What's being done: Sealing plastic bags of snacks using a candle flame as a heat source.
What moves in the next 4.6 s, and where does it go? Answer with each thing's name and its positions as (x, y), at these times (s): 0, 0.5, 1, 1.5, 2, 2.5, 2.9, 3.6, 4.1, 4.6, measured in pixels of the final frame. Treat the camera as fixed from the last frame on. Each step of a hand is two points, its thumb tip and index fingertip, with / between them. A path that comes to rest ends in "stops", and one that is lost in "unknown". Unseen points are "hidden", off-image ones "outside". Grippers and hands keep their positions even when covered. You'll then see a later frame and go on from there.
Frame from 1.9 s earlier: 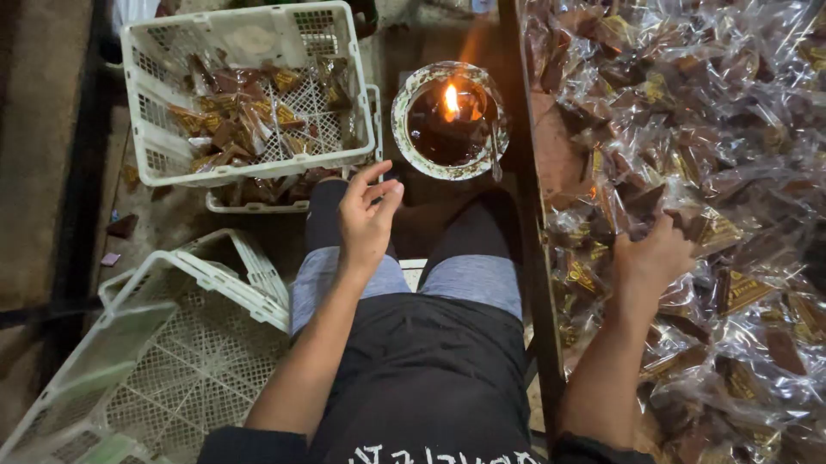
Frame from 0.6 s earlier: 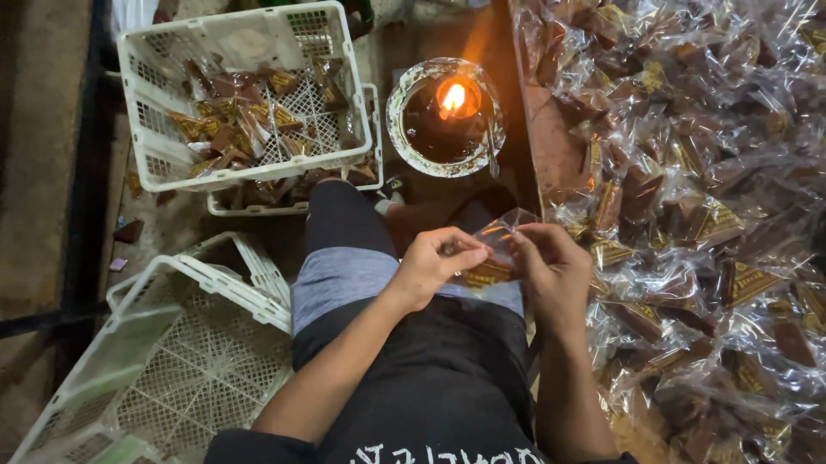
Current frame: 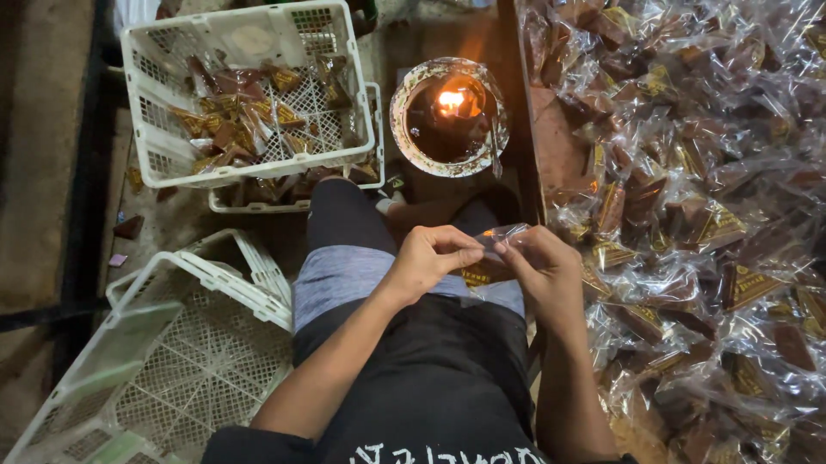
triangular brown snack in clear plastic bag: (488, 260) (488, 261) (488, 260) (486, 260) (488, 263) (489, 274) (476, 262) (476, 258) (470, 235) (468, 229)
left hand: (488, 255)/(483, 247) (484, 248)/(483, 246) (483, 246)/(481, 243) (482, 246)/(480, 245) (478, 246)/(475, 244) (477, 254)/(475, 253) (466, 244)/(463, 244) (469, 243)/(464, 244) (458, 229)/(452, 225) (436, 207)/(430, 212)
right hand: (492, 246)/(502, 246) (497, 245)/(504, 250) (497, 244)/(503, 248) (496, 244)/(500, 248) (525, 230)/(527, 247) (523, 235)/(534, 259) (499, 248)/(516, 262) (498, 250)/(510, 241) (481, 251)/(494, 223) (508, 227)/(512, 243)

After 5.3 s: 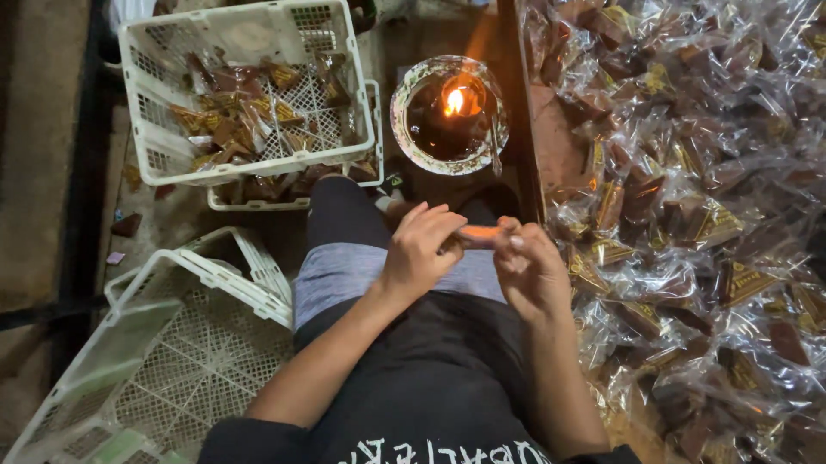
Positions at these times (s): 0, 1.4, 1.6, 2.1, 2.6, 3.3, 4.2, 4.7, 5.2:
triangular brown snack in clear plastic bag: (475, 237) (445, 148) (444, 145) (444, 149) (460, 216) (353, 167) (296, 82) stops
triangular brown snack in clear plastic bag: hidden hidden hidden hidden hidden hidden (601, 127) (461, 272) (458, 249)
left hand: (460, 238)/(464, 219) (469, 144)/(461, 154) (466, 148)/(460, 158) (465, 161)/(457, 168) (477, 234)/(474, 206) (386, 176)/(341, 151) (420, 210)/(421, 195) (467, 242)/(470, 234) (458, 230)/(449, 211)
right hand: (512, 242)/(520, 250) (510, 239)/(518, 212) (501, 234)/(507, 209) (492, 221)/(493, 215) (474, 203)/(477, 208) (474, 242)/(493, 214) (584, 124)/(595, 137) (487, 272)/(473, 272) (516, 227)/(527, 203)

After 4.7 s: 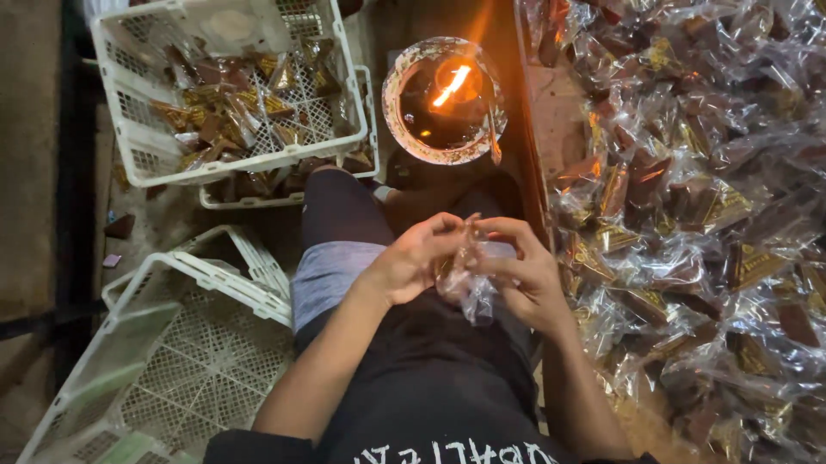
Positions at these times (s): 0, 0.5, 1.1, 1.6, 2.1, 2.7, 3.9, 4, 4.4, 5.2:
triangular brown snack in clear plastic bag: (461, 268) (457, 244) (483, 263) (476, 258) (480, 241) (452, 218) (438, 233) (447, 249) (455, 257) (454, 262)
left hand: (465, 236)/(468, 228) (456, 224)/(446, 204) (471, 238)/(471, 241) (471, 253)/(468, 249) (470, 253)/(462, 245) (441, 215)/(433, 216) (454, 251)/(446, 237) (471, 275)/(461, 273) (471, 279)/(462, 276) (475, 283)/(467, 279)
right hand: (487, 268)/(472, 268) (516, 220)/(526, 194) (483, 254)/(524, 196) (481, 267)/(514, 202) (501, 230)/(509, 199) (476, 231)/(484, 214) (493, 254)/(502, 244) (454, 285)/(460, 231) (442, 305)/(441, 233) (444, 302)/(443, 233)

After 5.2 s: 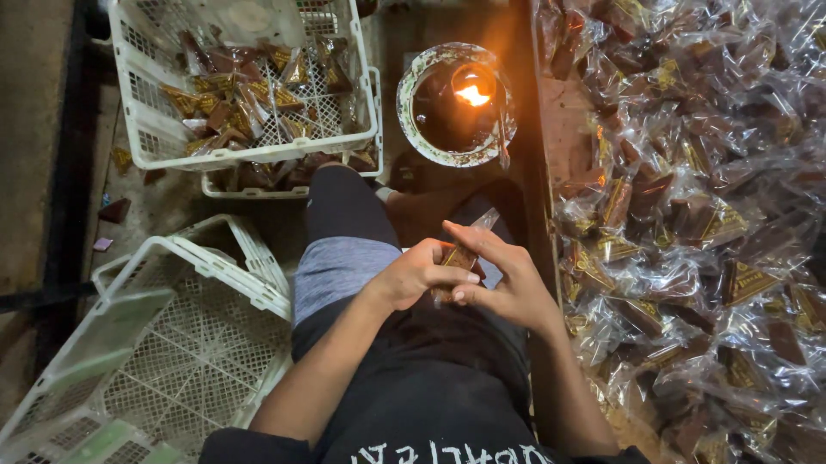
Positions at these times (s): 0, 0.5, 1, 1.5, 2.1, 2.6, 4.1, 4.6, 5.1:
triangular brown snack in clear plastic bag: (460, 259) (458, 260) (458, 261) (458, 263) (459, 263) (458, 266) (445, 143) (451, 150) (459, 213)
left hand: (479, 281)/(471, 278) (476, 280)/(468, 278) (476, 281)/(469, 278) (475, 284)/(467, 285) (476, 283)/(468, 282) (482, 279)/(472, 280) (470, 134)/(466, 146) (474, 157)/(467, 163) (470, 234)/(466, 183)
right hand: (448, 297)/(451, 229) (445, 295)/(447, 231) (443, 293)/(445, 234) (443, 294)/(442, 238) (443, 295)/(445, 230) (463, 277)/(471, 209) (509, 235)/(514, 211) (499, 226)/(500, 213) (473, 219)/(475, 221)

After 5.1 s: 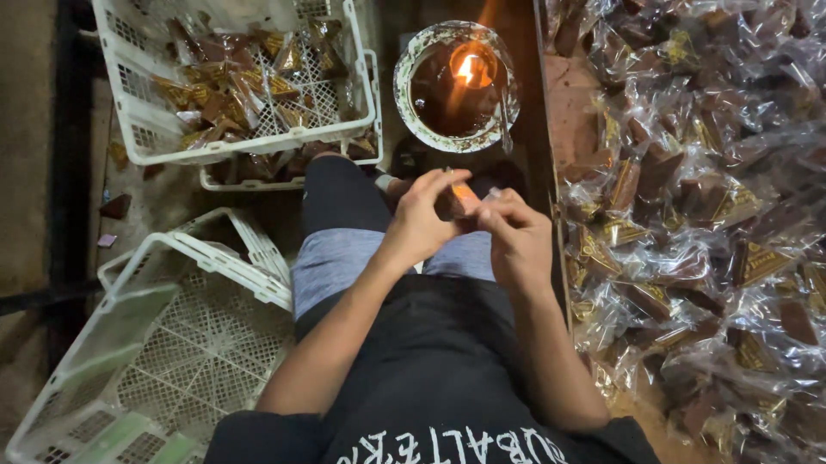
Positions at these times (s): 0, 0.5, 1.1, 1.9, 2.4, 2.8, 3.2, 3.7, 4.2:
triangular brown snack in clear plastic bag: (461, 201) (407, 168) hidden hidden hidden hidden hidden hidden hidden
triangular brown snack in clear plastic bag: hidden hidden hidden (808, 172) (453, 269) (481, 235) (490, 260) (477, 237) (471, 214)
left hand: (473, 222)/(467, 170) (439, 178)/(418, 152) (352, 192)/(330, 166) (410, 204)/(406, 182) (464, 259)/(478, 234) (479, 221)/(471, 217) (490, 237)/(494, 243) (468, 225)/(466, 219) (460, 217)/(439, 212)
right hand: (476, 207)/(478, 209) (463, 239)/(490, 209) (723, 153)/(756, 132) (778, 160)/(823, 154) (476, 276)/(475, 271) (506, 214)/(507, 215) (478, 241)/(506, 202) (496, 246)/(508, 248) (495, 220)/(518, 169)

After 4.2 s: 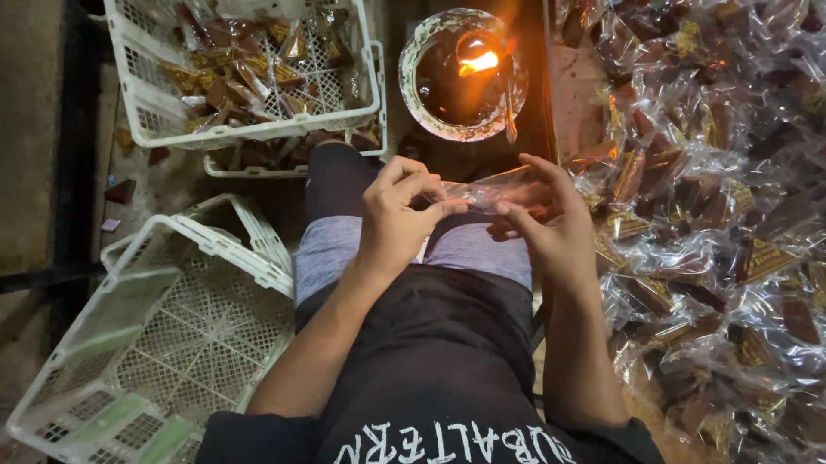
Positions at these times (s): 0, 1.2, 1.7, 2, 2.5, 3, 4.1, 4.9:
triangular brown snack in clear plastic bag: (475, 198) (469, 195) (463, 182) (460, 172) (440, 198) (432, 194) (454, 257) (457, 135)
left hand: (464, 201)/(443, 195) (356, 210)/(356, 209) unknown
right hand: (499, 205)/(524, 155) (517, 195)/(527, 184) (500, 182)/(509, 172) (487, 178)/(495, 165) (484, 203)/(489, 193) (503, 206)/(506, 188) (451, 284)/(442, 229) (498, 231)/(507, 194)

